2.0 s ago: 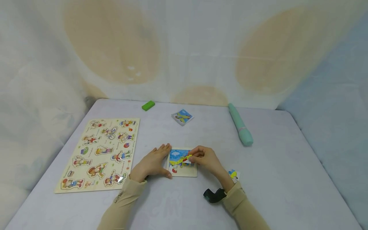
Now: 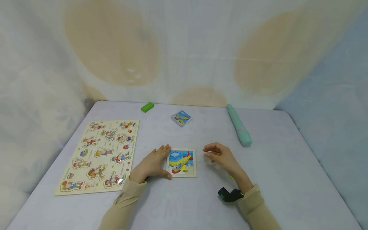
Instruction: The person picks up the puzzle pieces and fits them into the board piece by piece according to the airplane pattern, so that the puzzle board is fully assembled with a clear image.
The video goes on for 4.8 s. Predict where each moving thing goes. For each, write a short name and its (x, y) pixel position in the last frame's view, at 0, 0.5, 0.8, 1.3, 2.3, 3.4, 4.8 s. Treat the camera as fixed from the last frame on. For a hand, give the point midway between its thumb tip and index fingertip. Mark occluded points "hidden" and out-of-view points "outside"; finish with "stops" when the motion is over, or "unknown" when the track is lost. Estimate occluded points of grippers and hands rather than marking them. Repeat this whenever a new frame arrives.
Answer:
yellow, blue and white puzzle piece: (233, 174) (233, 174) (233, 174) (233, 174) (221, 158) (208, 153) hidden
right hand: (205, 152) (228, 156) (236, 163) (235, 170) (222, 153) (209, 151) unknown

